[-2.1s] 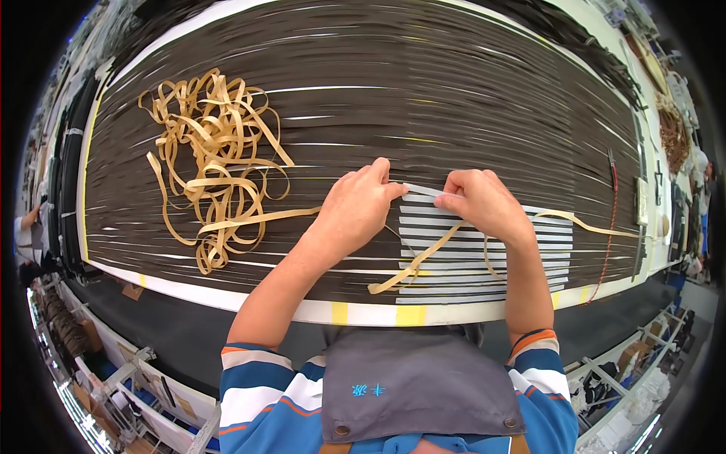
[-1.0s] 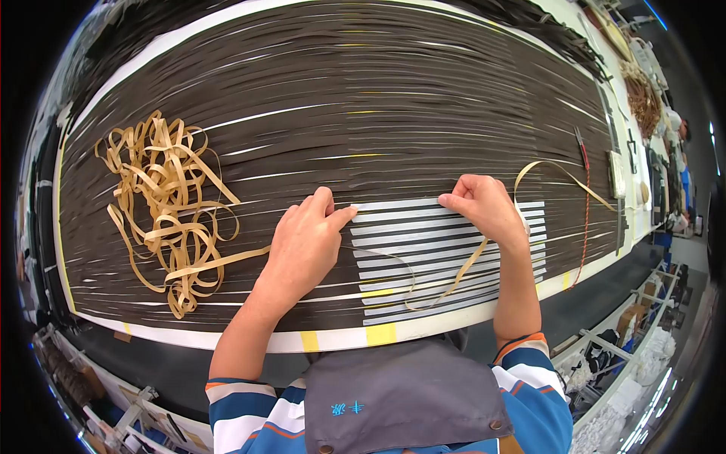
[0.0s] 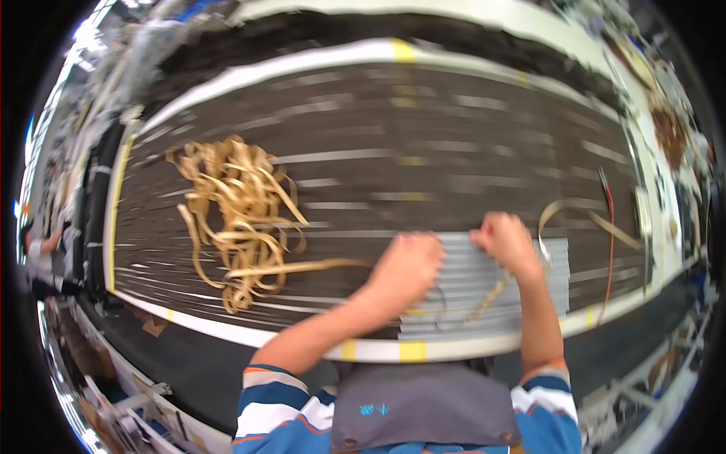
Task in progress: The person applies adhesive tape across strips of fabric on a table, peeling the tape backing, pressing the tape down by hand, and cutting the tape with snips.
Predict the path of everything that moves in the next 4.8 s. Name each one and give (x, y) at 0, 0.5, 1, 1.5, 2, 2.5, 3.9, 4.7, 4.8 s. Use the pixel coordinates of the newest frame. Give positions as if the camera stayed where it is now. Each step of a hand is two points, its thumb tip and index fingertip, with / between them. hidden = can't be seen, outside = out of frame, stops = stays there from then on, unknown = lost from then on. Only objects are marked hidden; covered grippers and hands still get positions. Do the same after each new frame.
adhesive tape strip with tan backing: (476, 237) (473, 240) (476, 242) (476, 242) (475, 241) (477, 240) (475, 241) (518, 239) (531, 239)
left hand: (424, 271)/(436, 250) (448, 272)/(456, 248) (409, 274)/(408, 245) (407, 276)/(410, 248) (410, 280)/(410, 251) (457, 276)/(472, 250) (455, 277)/(469, 253) (464, 272)/(473, 249) (465, 273)/(474, 247)
right hand: (474, 237)/(487, 240) (472, 241)/(487, 241) (472, 241)/(487, 241) (473, 241)/(485, 241) (472, 239)/(486, 240) (473, 238)/(484, 237) (472, 239)/(487, 240) (516, 238)/(530, 243) (530, 238)/(544, 245)

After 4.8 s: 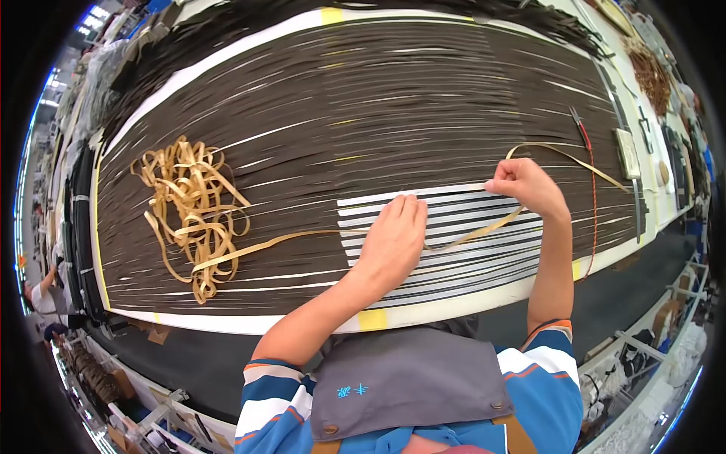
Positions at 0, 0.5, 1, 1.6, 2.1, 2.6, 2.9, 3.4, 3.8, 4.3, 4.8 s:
adhesive tape strip with tan backing: (487, 186) (519, 178) (518, 178) (517, 185) (516, 186) (519, 183) (532, 180) (553, 176) (555, 177) (573, 177) (588, 178)
left hand: (414, 232)/(420, 203) (413, 227)/(428, 190) (418, 225)/(432, 188) (443, 221)/(441, 201) (449, 221)/(453, 195) (455, 218)/(457, 195) (454, 220)/(458, 197) (452, 220)/(466, 188) (480, 214)/(493, 189) (496, 209)/(503, 188) (508, 210)/(504, 199)
right hand: (487, 186)/(505, 192) (522, 179)/(535, 186) (521, 181)/(533, 186) (521, 186)/(532, 188) (520, 184)/(532, 188) (520, 181)/(533, 185) (535, 175)/(547, 183) (556, 174)/(568, 182) (558, 176)/(569, 184) (577, 176)/(586, 182) (596, 175)/(604, 183)

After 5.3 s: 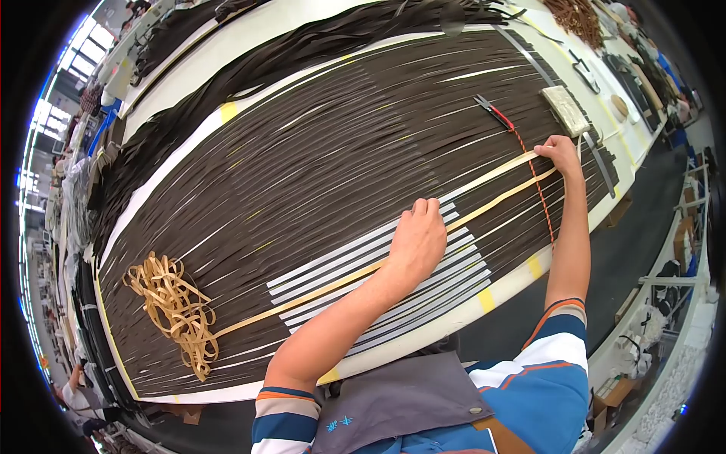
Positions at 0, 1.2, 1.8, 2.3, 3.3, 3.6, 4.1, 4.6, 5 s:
adhesive tape strip with tan backing: (520, 161) (473, 188) (470, 189) (466, 204) (463, 210) (466, 213) (456, 178) (462, 210) (488, 215)
red-handled snips: (496, 112) (483, 107) (494, 93) (486, 183) (486, 214) (491, 212) (481, 150) (478, 219) (505, 162)
left hand: (429, 233)/(431, 211) (444, 222)/(447, 194) (446, 219)/(442, 198) (434, 227)/(439, 203) (432, 227)/(441, 208) (434, 227)/(439, 209) (431, 228)/(436, 213) (435, 226)/(442, 204) (471, 223)/(474, 194)
right hand: (536, 149)/(546, 154) (484, 115)/(490, 110) (496, 87)/(497, 90) (486, 178)/(487, 182) (483, 221)/(488, 217) (490, 224)/(497, 225) (476, 156)/(486, 158) (479, 220)/(481, 216) (507, 172)/(506, 168)

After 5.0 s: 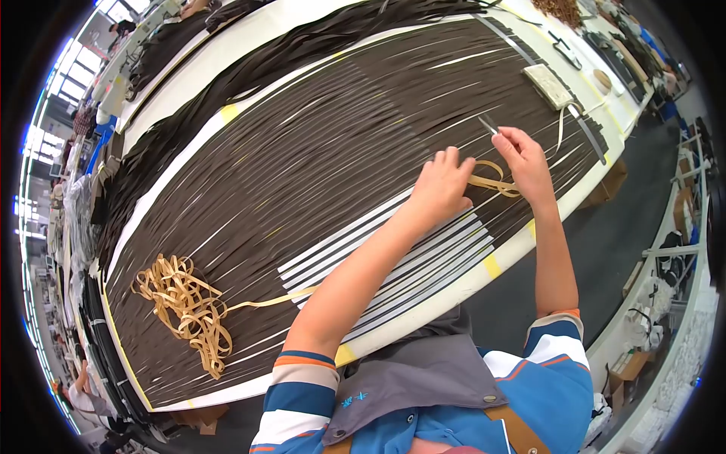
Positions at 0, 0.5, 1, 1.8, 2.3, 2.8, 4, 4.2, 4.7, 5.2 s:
adhesive tape strip with tan backing: (483, 182) (474, 154) (475, 154) (475, 155) (481, 159) (510, 187) (309, 335) (309, 327) (317, 290) (317, 290)
red-handled snips: (492, 131) (481, 191) (465, 184) (461, 182) (475, 198) (496, 80) (486, 100) stops
left hand: (469, 190)/(468, 164) (467, 161)/(461, 160) (467, 161)/(459, 158) (466, 161)/(460, 159) (468, 160)/(460, 159) (476, 195)/(463, 205) (315, 342)/(315, 336) (309, 340)/(313, 324) (371, 271)/(354, 240) (326, 292)/(303, 264)
right hand: (495, 138)/(494, 136) (479, 199)/(488, 190) (463, 190)/(475, 185) (455, 184)/(468, 182) (483, 200)/(490, 195) (493, 84)/(501, 86) (395, 276)/(400, 275) (397, 274)/(402, 274) (384, 241)/(372, 219) (397, 227)/(393, 202)

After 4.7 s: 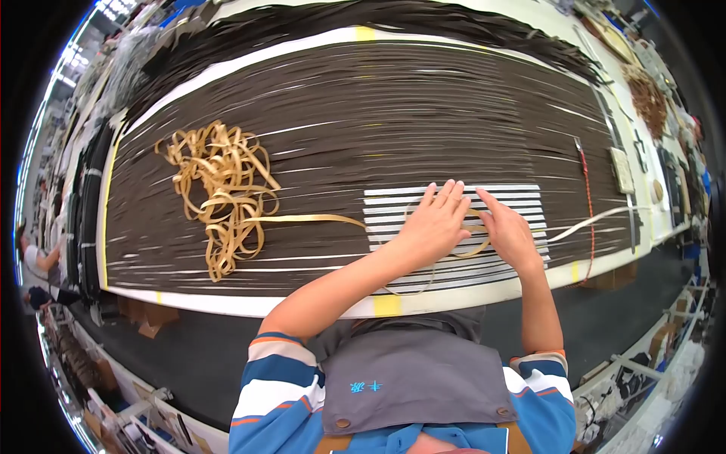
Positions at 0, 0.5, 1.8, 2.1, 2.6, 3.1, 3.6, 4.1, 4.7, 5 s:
adhesive tape strip with tan backing: (476, 236) (476, 236) (512, 208) (509, 212) (511, 231) (420, 216) (299, 205) (407, 196) (401, 196) (432, 208)
left hand: (464, 235)/(465, 200) (409, 235)/(402, 198) (511, 229)/(510, 194) (510, 225)/(515, 197) (483, 229)/(480, 225) (266, 203)/(269, 198) (141, 194)/(144, 194) (225, 217)/(217, 203) (129, 195)/(127, 191) (187, 187)/(187, 151)
right hand: (484, 215)/(481, 192) (493, 210)/(496, 188) (517, 202)/(512, 204) (509, 203)/(503, 203) (524, 215)/(524, 217) (547, 224)/(550, 225) (506, 199)/(512, 201) (481, 187)/(485, 191) (439, 193)/(442, 194) (428, 203)/(433, 205)

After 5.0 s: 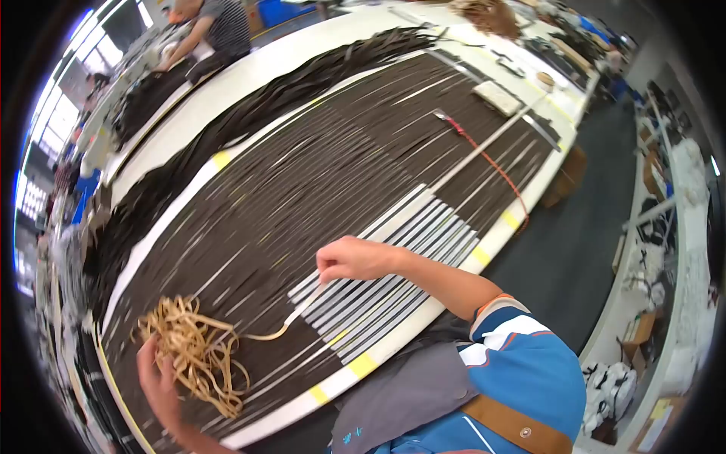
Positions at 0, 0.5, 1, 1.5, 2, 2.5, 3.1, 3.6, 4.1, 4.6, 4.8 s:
adhesive tape strip with tan backing: (323, 284) (312, 296) (295, 319) (333, 284) (323, 293) (290, 332) (323, 292) (328, 315) (328, 309) (335, 329) (318, 353)
left hand: (167, 363)/(152, 339) (280, 316)/(285, 306) outside unknown
right hand: (323, 279)/(331, 276) (330, 269)/(338, 267) (333, 274)/(339, 273) (335, 276)/(341, 273) (337, 278)/(342, 277) (334, 277)/(340, 276) (334, 271)/(342, 270) (328, 327)/(322, 308) (332, 300)/(330, 299) (398, 228)/(399, 231) (445, 226)/(444, 233)

